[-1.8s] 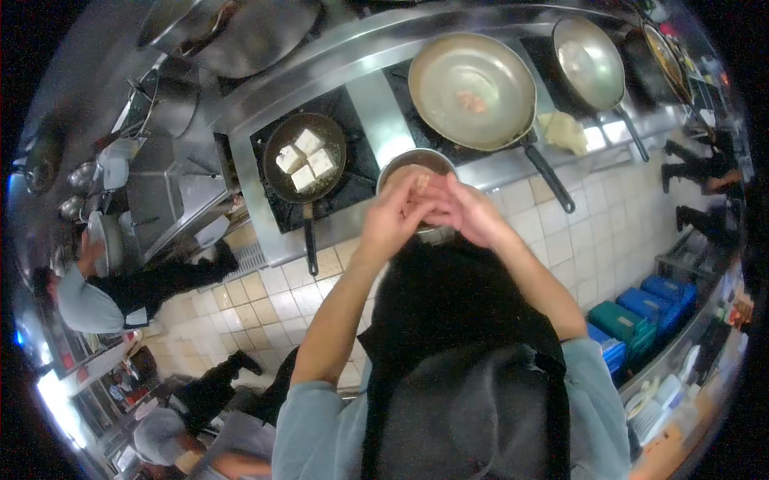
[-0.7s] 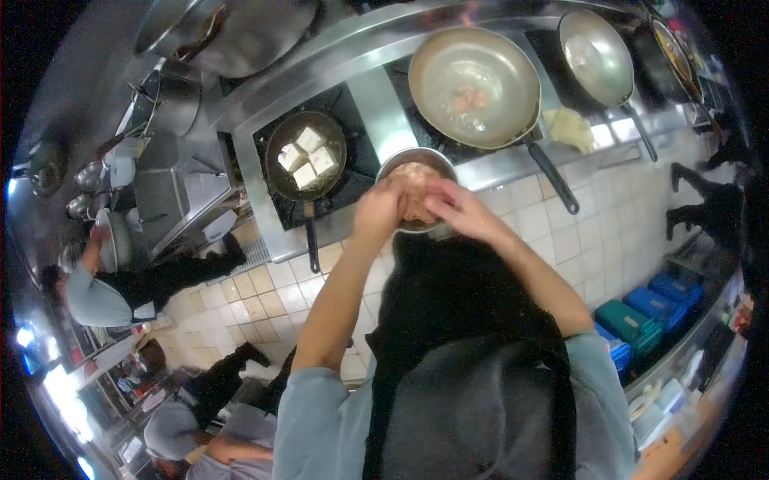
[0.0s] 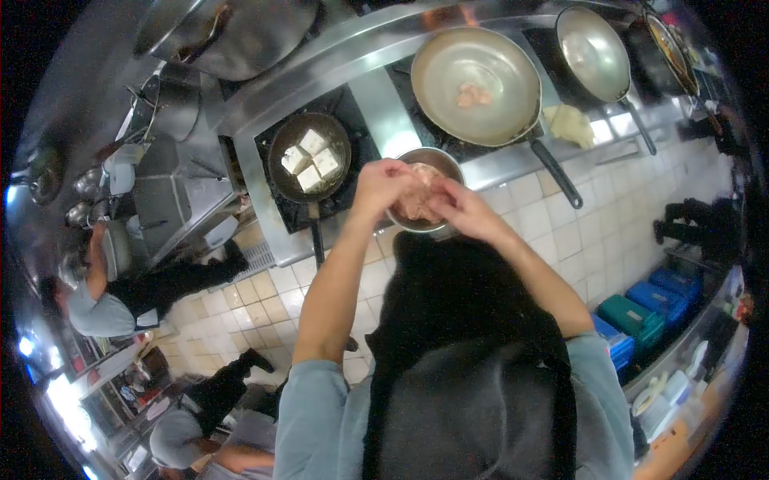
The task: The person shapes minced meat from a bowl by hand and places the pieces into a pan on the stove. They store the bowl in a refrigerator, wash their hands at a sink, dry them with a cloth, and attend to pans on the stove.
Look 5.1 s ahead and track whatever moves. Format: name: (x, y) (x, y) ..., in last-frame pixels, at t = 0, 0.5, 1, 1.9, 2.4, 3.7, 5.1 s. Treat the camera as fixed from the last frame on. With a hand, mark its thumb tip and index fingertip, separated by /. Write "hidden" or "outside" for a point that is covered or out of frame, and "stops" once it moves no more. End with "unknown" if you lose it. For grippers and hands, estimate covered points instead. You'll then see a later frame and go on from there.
small piece of pink minced meat: hidden (428, 193) (438, 196) (426, 205) (425, 201) (445, 162) hidden
left hand: (409, 178)/(409, 171) (428, 186)/(432, 176) (420, 219)/(426, 201) (423, 200)/(422, 185) (428, 194)/(420, 174) (455, 132)/(451, 147) (423, 210)/(420, 184)
right hand: (431, 203)/(428, 186) (439, 174)/(423, 174) (446, 176)/(439, 176) (427, 195)/(415, 195) (435, 178)/(421, 180) (482, 181)/(461, 184) (434, 204)/(431, 184)

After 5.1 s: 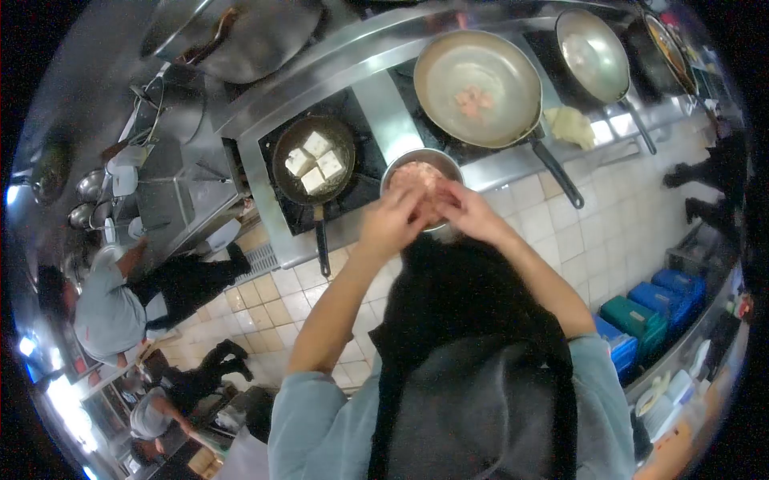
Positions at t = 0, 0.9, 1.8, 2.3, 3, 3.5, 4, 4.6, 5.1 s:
small piece of pink minced meat: hidden hidden hidden hidden (421, 183) (419, 197) (401, 202) (445, 176) (465, 171)
left hand: (427, 211)/(424, 184) (427, 176)/(427, 172) (437, 196)/(430, 170) (425, 162)/(420, 158) (427, 187)/(424, 179) (423, 202)/(421, 176) (401, 174)/(407, 170) (453, 142)/(456, 136) (497, 172)/(494, 151)
right hand: (438, 205)/(435, 185) (444, 198)/(438, 184) (432, 185)/(421, 186) (447, 195)/(441, 190) (453, 171)/(428, 179) (434, 190)/(425, 190) (469, 183)/(460, 178) (501, 177)/(491, 177) (520, 171)/(506, 172)

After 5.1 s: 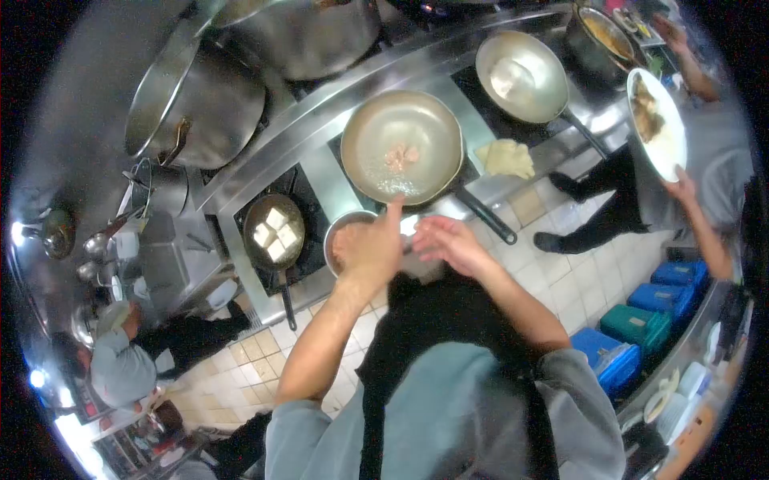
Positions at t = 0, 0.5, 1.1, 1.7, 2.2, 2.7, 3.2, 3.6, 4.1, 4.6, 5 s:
small piece of pink minced meat: (382, 233) (400, 226) (367, 238) (400, 184) (396, 171) stops
left hand: (397, 234)/(394, 215) (401, 222)/(397, 194) (341, 211)/(361, 213) (404, 194)/(407, 185) (336, 236)/(336, 230) (356, 243)/(358, 232) (350, 251)/(343, 238) (325, 235)/(330, 232) (341, 252)/(341, 248) (351, 253)/(347, 243) (326, 248)/(332, 243)
right hand: (426, 226)/(416, 229) (420, 221)/(412, 215) (411, 232)/(400, 222) (436, 240)/(430, 238) (413, 247)/(410, 251) (368, 262)/(370, 255) (367, 260)/(366, 255) (371, 259)/(369, 254) (374, 258)/(369, 253) (371, 256)/(367, 251) (369, 252)/(368, 248)

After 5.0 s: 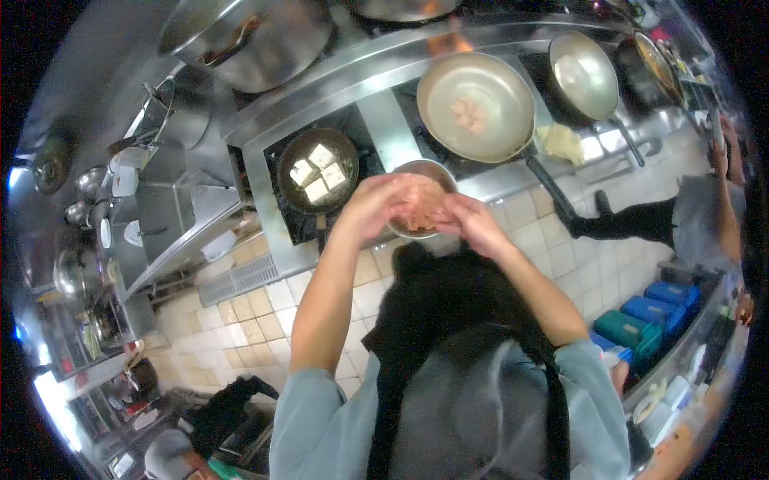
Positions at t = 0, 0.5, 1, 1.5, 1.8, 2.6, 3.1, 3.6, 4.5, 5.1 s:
small piece of pink minced meat: hidden (432, 207) (437, 214) (437, 222) (438, 227) (431, 197) (478, 143) (477, 120) stops
left hand: (410, 185)/(415, 182) (420, 212)/(420, 198) (412, 223)/(401, 220) (432, 210)/(432, 192) (443, 219)/(437, 199) (423, 175)/(426, 171) (512, 147)/(497, 143) (462, 136)/(444, 118) (398, 228)/(396, 224) (398, 228)/(392, 227)
right hand: (448, 200)/(440, 198) (437, 202)/(429, 201) (440, 206)/(435, 202) (446, 196)/(429, 197) (444, 199)/(425, 203) (496, 205)/(463, 198) (557, 210)/(539, 202) (536, 214)/(521, 207) (424, 214)/(422, 196) (419, 211)/(415, 204)

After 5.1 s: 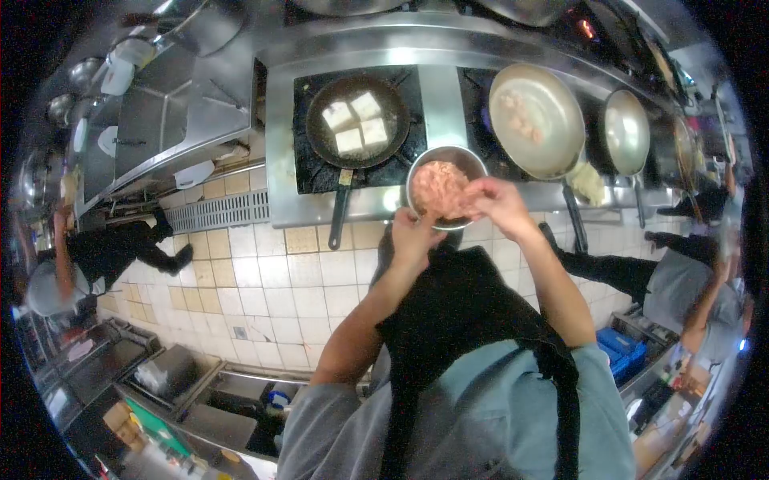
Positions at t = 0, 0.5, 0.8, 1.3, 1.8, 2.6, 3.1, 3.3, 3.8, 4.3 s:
small piece of pink minced meat: hidden hidden hidden (464, 176) (459, 178) (444, 204) (443, 192) (458, 191) (520, 170) (546, 138)
left hand: (435, 210)/(424, 206) (439, 215)/(431, 216) (438, 211)/(429, 210) (436, 215)/(424, 210) (439, 218)/(425, 210) (446, 189)/(448, 188) (448, 176)/(445, 173) (451, 174)/(454, 168) (534, 146)/(526, 150) (550, 145)/(541, 137)
right hand: (470, 201)/(466, 193) (473, 184)/(470, 175) (452, 181)/(450, 158) (466, 186)/(464, 175) (460, 190)/(456, 175) (498, 191)/(491, 185) (507, 192)/(496, 195) (517, 193)/(508, 191) (540, 223)/(535, 216) (550, 229)/(543, 226)

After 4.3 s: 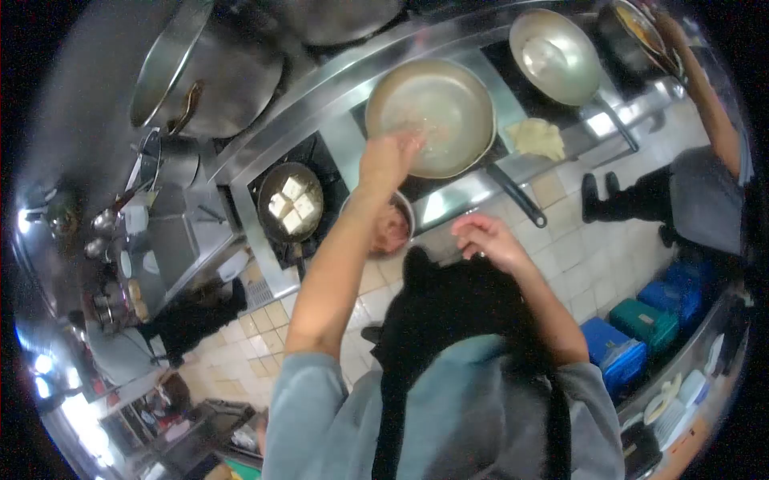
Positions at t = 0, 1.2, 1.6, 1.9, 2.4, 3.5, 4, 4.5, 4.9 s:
small piece of pink minced meat: hidden hidden hidden hidden hidden (356, 236) (351, 238) (361, 233) (338, 237)
left hand: (419, 147)/(413, 143) (378, 222)/(370, 210) (355, 215)/(356, 207) (367, 232)/(368, 223) (371, 250)/(369, 237) (344, 228)/(354, 220) (331, 214)/(338, 213) (358, 228)/(356, 215) (330, 223)/(333, 216)
right hand: (462, 229)/(456, 229) (386, 242)/(386, 233) (385, 243)/(385, 236) (385, 241)/(383, 234) (389, 234)/(386, 229) (375, 232)/(372, 226) (363, 246)/(357, 235) (365, 230)/(361, 226) (385, 218)/(378, 211)

